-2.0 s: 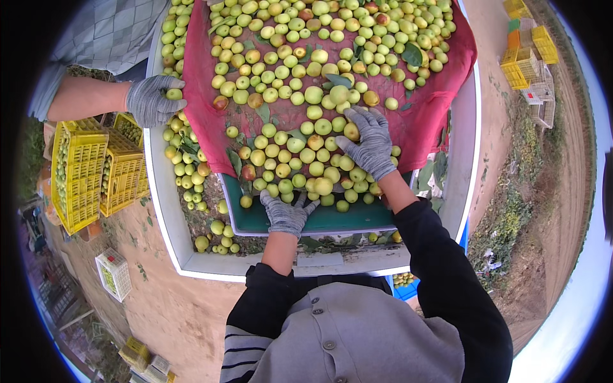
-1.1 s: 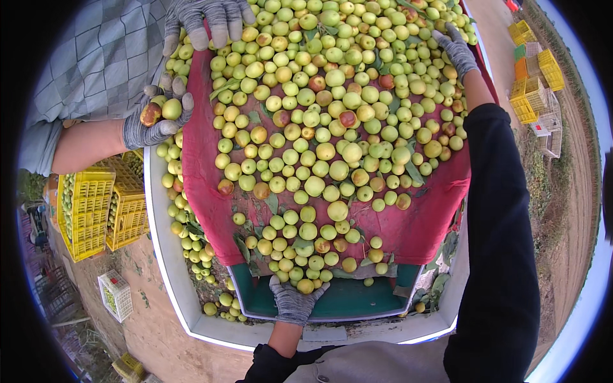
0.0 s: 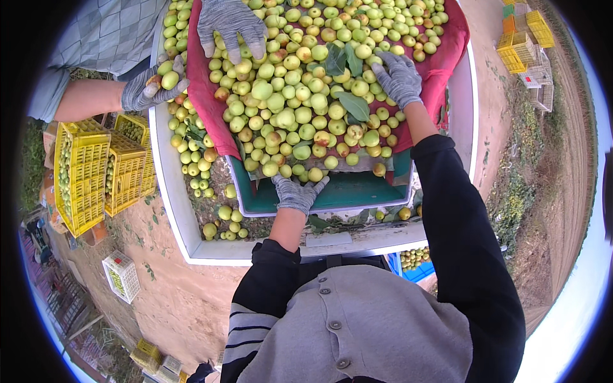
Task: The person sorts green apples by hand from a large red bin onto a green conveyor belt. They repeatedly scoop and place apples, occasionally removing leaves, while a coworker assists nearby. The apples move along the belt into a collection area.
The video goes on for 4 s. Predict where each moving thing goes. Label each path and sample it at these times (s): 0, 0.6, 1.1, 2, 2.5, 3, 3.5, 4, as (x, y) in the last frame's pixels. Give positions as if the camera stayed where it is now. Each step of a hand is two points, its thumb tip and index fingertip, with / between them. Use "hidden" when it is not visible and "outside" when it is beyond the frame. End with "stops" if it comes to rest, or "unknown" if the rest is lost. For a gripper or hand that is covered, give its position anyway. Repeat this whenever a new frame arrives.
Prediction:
green leaf: (352, 105) (459, 128) (519, 151) hidden hidden hidden hidden hidden
right hand: (372, 66)/(380, 51) (332, 83)/(327, 73) (512, 151)/(519, 140) (303, 133)/(292, 119) (267, 125)/(268, 112) (252, 107)/(246, 94) (333, 9)/outside (313, 68)/(311, 59)

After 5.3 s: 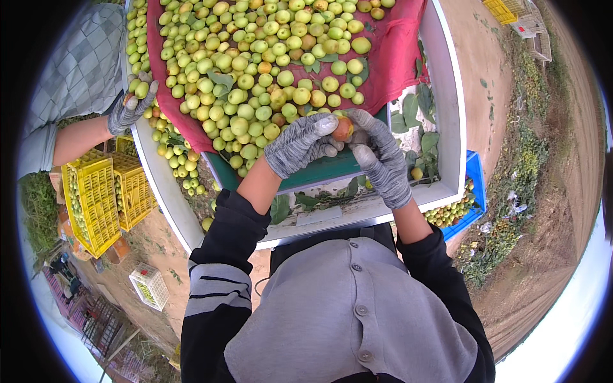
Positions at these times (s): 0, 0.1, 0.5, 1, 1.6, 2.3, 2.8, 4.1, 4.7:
reddish apple: (342, 128) (345, 138) (477, 213) hidden hidden hidden hidden hidden hidden
left hand: (325, 118)/(341, 125) (333, 128)/(347, 137) (241, 89)/(215, 66) (280, 128)/(271, 100) (250, 77)/(238, 57) (256, 61)/(251, 51) (276, 73)/(259, 65) (260, 31)/(254, 19) (235, 97)/(222, 75)
right hand: (358, 148)/(360, 122) (349, 151)/(350, 126) (473, 209)/(482, 200) (301, 61)/(300, 51) (341, 22)/(343, 18) (314, 9)/outside (347, 115)/(324, 90) outside (327, 54)/(336, 27)

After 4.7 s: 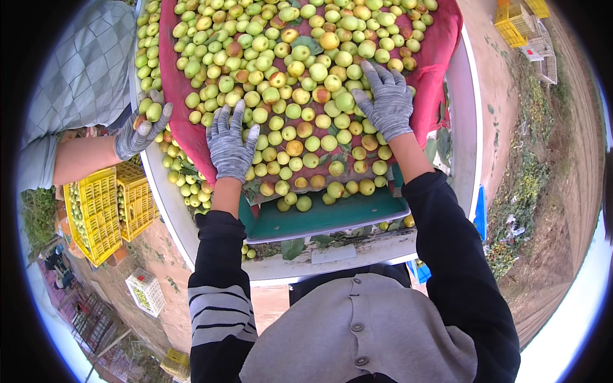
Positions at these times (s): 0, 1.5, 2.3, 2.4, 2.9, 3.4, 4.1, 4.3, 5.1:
left hand: (255, 128)/(242, 103) (283, 150)/(269, 123) (255, 90)/(239, 65) (247, 61)/(230, 41) (282, 124)/(274, 94) (242, 71)/(214, 52) (291, 154)/(283, 126) (301, 175)/(301, 155) (328, 168)/(319, 142)
right hand: (354, 92)/(366, 63) (327, 113)/(327, 88) (371, 25)/(379, 15) (360, 34)/(366, 22) (338, 106)/(339, 86) (357, 36)/(339, 11) (373, 112)/(347, 88) (346, 155)/(319, 134) (333, 155)/(326, 146)

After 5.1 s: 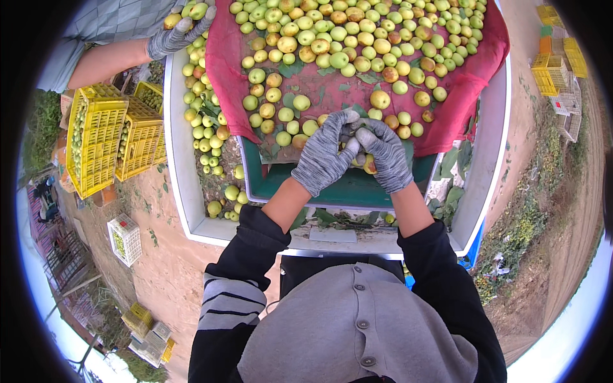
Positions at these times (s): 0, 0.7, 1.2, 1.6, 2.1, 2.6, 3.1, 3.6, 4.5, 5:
small yellow-green apple: (352, 137) (474, 263) (469, 249) hidden hidden hidden hidden hidden hidden hidden
small red-yellow apple: hidden hidden hidden hidden (366, 137) (452, 181) hidden hidden hidden hidden
left hand: (356, 143)/(355, 113) (304, 64)/(288, 45) (396, 111)/(407, 76) (337, 90)/(339, 62) (299, 102)/(275, 59) (338, 149)/(344, 118) (348, 91)/(345, 61) (303, 108)/(287, 81) (294, 86)/(286, 63) (356, 156)/(367, 136)
right hand: (364, 131)/(358, 123) (478, 256)/(490, 256) (477, 244)/(479, 232) (464, 221)/(477, 207) (378, 136)/(377, 124) (458, 180)/(450, 176) (473, 227)/(482, 220) (359, 118)/(357, 88) (365, 116)/(367, 108) (487, 254)/(500, 249)

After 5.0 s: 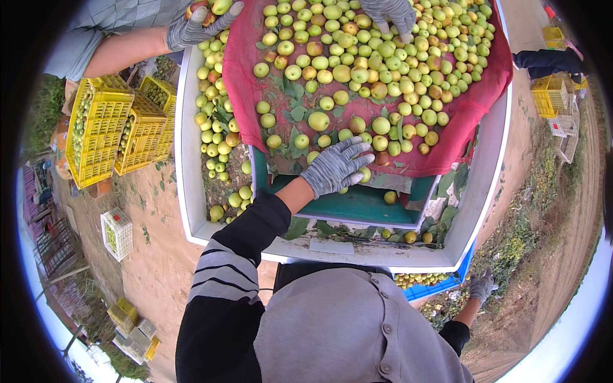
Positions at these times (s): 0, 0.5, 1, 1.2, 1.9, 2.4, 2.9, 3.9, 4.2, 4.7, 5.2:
large yellow apple with red patch: hidden hidden hidden hidden (425, 141) (419, 218) (398, 249) (477, 278) hidden hidden hidden
small yellow-green apple: hidden hidden hidden hidden hidden (429, 261) (400, 291) (390, 202) hidden hidden hidden
left hand: (359, 172)/(371, 154) (301, 61)/(299, 41) (330, 122)/(329, 97) (321, 149)/(313, 123) (300, 176)/(288, 155) (315, 176)/(316, 155) (325, 192)/(328, 180) (320, 214)/(323, 192) (329, 186)/(335, 159) (328, 138)/(333, 107) (335, 128)/(333, 93)
right hand: (477, 270)/(490, 266) (442, 105)/(462, 80) (409, 57)/(407, 42) (405, 21)/(408, 6) (426, 153)/(428, 128) (461, 243)/(431, 217) (412, 288)/(406, 253) (411, 187)/(410, 181) (461, 272)/(472, 268) (393, 153)/(408, 127) (387, 126)/(408, 102)

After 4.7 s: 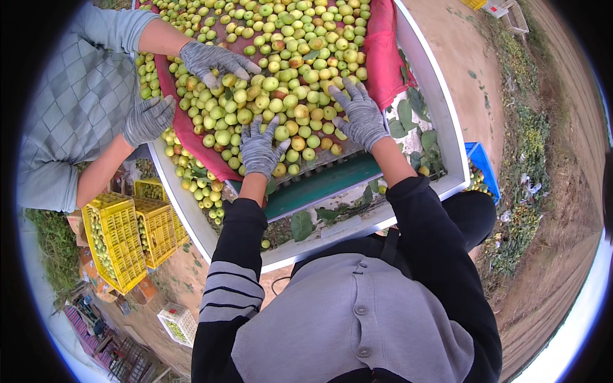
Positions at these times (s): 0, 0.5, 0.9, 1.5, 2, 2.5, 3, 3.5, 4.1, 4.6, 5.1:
small brownish apple: hidden hidden hidden hidden hidden (338, 52) (502, 185) hidden hidden hidden hidden
left hand: (286, 143)/(275, 118) (286, 132)/(267, 108) (290, 155)/(274, 130) (273, 153)/(262, 134) (256, 133)/(237, 116) (287, 145)/(271, 123) (276, 88)/(264, 70) (287, 159)/(280, 135) (287, 114)/(275, 97) (230, 100)/(212, 88) (250, 126)/(239, 110)
right hand: (340, 120)/(335, 93) (324, 104)/(327, 75) (322, 61)/(330, 36) (287, 132)/(278, 116) (349, 31)/(345, 26) (336, 53)/(338, 48) (497, 178)/(507, 173) (322, 97)/(317, 68) (291, 77)/(290, 53) (295, 16)/(304, 0) (316, 89)/(309, 64)

